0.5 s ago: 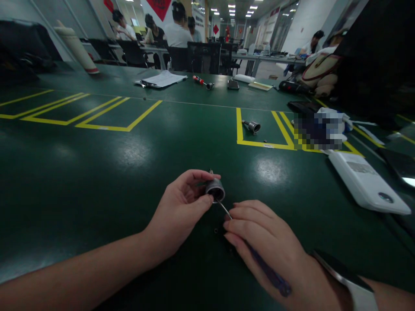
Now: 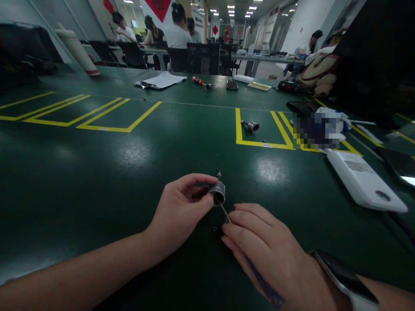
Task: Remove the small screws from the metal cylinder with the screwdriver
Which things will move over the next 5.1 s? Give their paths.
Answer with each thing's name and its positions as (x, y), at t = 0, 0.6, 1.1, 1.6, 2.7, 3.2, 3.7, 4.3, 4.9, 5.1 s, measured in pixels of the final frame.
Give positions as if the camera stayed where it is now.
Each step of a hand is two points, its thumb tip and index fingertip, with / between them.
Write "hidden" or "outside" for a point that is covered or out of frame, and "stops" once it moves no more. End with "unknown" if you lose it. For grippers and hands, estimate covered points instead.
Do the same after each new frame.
metal cylinder: (217, 192) (219, 194) (220, 194) (219, 192) (208, 181) (208, 181) (201, 166) (197, 159) (205, 173) (208, 176)
purple-handled screwdriver: (252, 262) (247, 268) (253, 261) (257, 252) (249, 216) (247, 220) (257, 209) (259, 231) (259, 238) (256, 234)
small ring-shaped screw: (215, 229) (215, 229) (215, 229) (215, 229) (215, 229) (215, 229) (215, 229) (213, 229) (215, 182) (215, 179)
left hand: (218, 196)/(220, 182) (216, 197)/(224, 187) (217, 195)/(225, 185) (218, 193)/(224, 185) (211, 181)/(218, 170) (214, 182)/(217, 172) (209, 175)/(204, 158) (201, 164)/(199, 152) (211, 178)/(208, 159) (215, 182)/(212, 167)
right hand: (230, 238)/(225, 243) (227, 241)/(219, 240) (231, 236)/(223, 236) (234, 232)/(219, 228) (228, 212)/(212, 198) (229, 213)/(212, 205) (233, 213)/(228, 223) (233, 233)/(230, 250) (241, 222)/(225, 213) (239, 219)/(224, 209)

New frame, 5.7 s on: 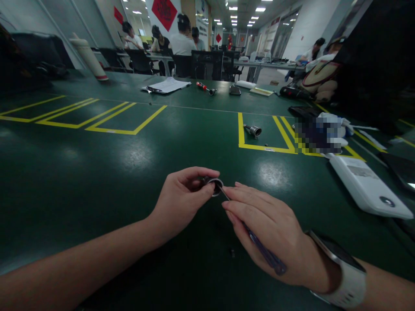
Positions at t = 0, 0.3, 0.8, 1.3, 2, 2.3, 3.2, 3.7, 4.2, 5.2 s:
metal cylinder: (214, 186) (213, 186) (206, 179) (206, 180) (210, 169) (209, 172) (218, 186) (214, 188) (200, 161) (197, 156)
purple-handled screwdriver: (253, 236) (252, 237) (276, 228) (269, 230) (256, 255) (258, 244) (253, 234) (249, 241) (253, 173) (227, 166)
small ring-shaped screw: (232, 252) (232, 252) (232, 252) (226, 248) (214, 219) (215, 200) hidden hidden hidden hidden
left hand: (220, 186)/(222, 175) (218, 186)/(222, 176) (212, 177)/(214, 169) (213, 178)/(214, 170) (214, 174)/(210, 160) (212, 176)/(209, 160) (220, 188)/(222, 176) (217, 186)/(221, 178) (206, 170)/(207, 151) (209, 156)/(200, 158)
right hand: (236, 219)/(223, 209) (236, 222)/(220, 212) (255, 248)/(251, 258) (246, 248)/(241, 257) (239, 243)/(226, 250) (242, 232)/(227, 228) (235, 218)/(223, 209) (233, 224)/(221, 214) (232, 172)/(231, 171) (216, 166)/(208, 166)

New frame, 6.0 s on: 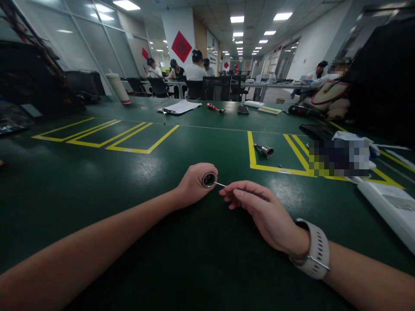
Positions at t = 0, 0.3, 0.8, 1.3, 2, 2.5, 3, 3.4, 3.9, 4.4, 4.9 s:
right hand: (234, 192)/(225, 191) (238, 188)/(229, 188) (238, 188)/(228, 187) (237, 184)/(229, 188) (244, 180)/(237, 185) (239, 186)/(233, 192) (229, 195)/(218, 194) (231, 194)/(220, 187) (233, 189)/(222, 185) (232, 192)/(221, 186) (231, 194)/(220, 186)

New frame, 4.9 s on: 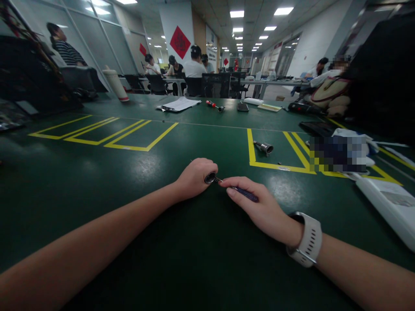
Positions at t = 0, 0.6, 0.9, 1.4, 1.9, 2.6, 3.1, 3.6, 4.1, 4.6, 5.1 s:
purple-handled screwdriver: (238, 190) (239, 180) (240, 183) (241, 184) (236, 190) (241, 183) (239, 185) (238, 179) (241, 183) (244, 184) (247, 181)
right hand: (230, 191)/(219, 182) (236, 178)/(226, 178) (233, 185)/(223, 182) (239, 183)/(229, 185) (227, 195)/(216, 186) (232, 184)/(222, 181) (231, 186)/(221, 182) (239, 176)/(231, 177) (233, 183)/(225, 182) (240, 182)/(232, 186) (241, 178)/(234, 182)

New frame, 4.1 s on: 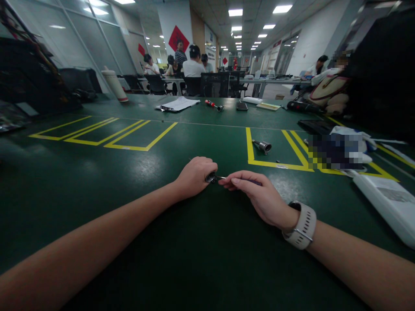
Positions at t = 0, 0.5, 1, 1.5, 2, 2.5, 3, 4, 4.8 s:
metal cylinder: (210, 177) (210, 175) (207, 171) (205, 161) (172, 158) (205, 195) (220, 214) (226, 219) (225, 216)
purple-handled screwdriver: (239, 181) (241, 182) (245, 178) (240, 175) (219, 267) (277, 261) (298, 266) (309, 276) outside
small ring-shaped screw: hidden hidden (221, 177) (221, 177) (221, 177) (221, 177) (243, 276) (235, 248) (237, 232)
left hand: (211, 174)/(211, 178) (209, 174)/(210, 177) (208, 170)/(208, 172) (213, 165)/(206, 163) (192, 153)/(181, 161) (227, 198)/(224, 188) (223, 223)/(229, 200) (230, 233)/(234, 207) (231, 227)/(232, 203)
right hand: (231, 180)/(223, 180) (237, 180)/(229, 184) (238, 176)/(232, 180) (231, 174)/(226, 168) (220, 282)/(197, 269) (271, 267)/(245, 254) (281, 242)/(281, 293) (281, 264)/(273, 282) (274, 299)/(263, 310)

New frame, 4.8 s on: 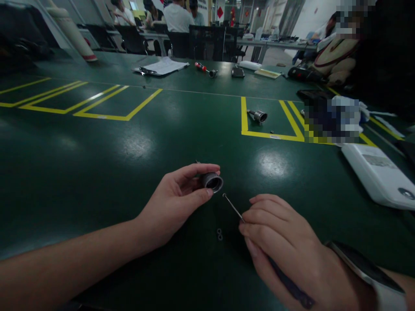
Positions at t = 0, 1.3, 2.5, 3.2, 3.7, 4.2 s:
metal cylinder: (212, 181) (216, 194) (212, 177) (220, 190) (218, 193) (212, 176)
purple-handled screwdriver: (267, 257) (258, 268) (280, 259) (272, 260) (264, 270) (283, 229)
small ring-shaped screw: (219, 231) (219, 231) (226, 207) hidden hidden hidden
left hand: (218, 190)/(220, 169) (223, 198)/(231, 182) (219, 186)/(214, 160) (226, 196)/(230, 179) (223, 194)/(230, 183) (219, 187)/(215, 163)
right hand: (255, 247)/(245, 256) (245, 242)/(232, 248) (265, 245)/(249, 255) (254, 239)/(240, 241) (248, 244)/(235, 248) (264, 221)/(267, 250)

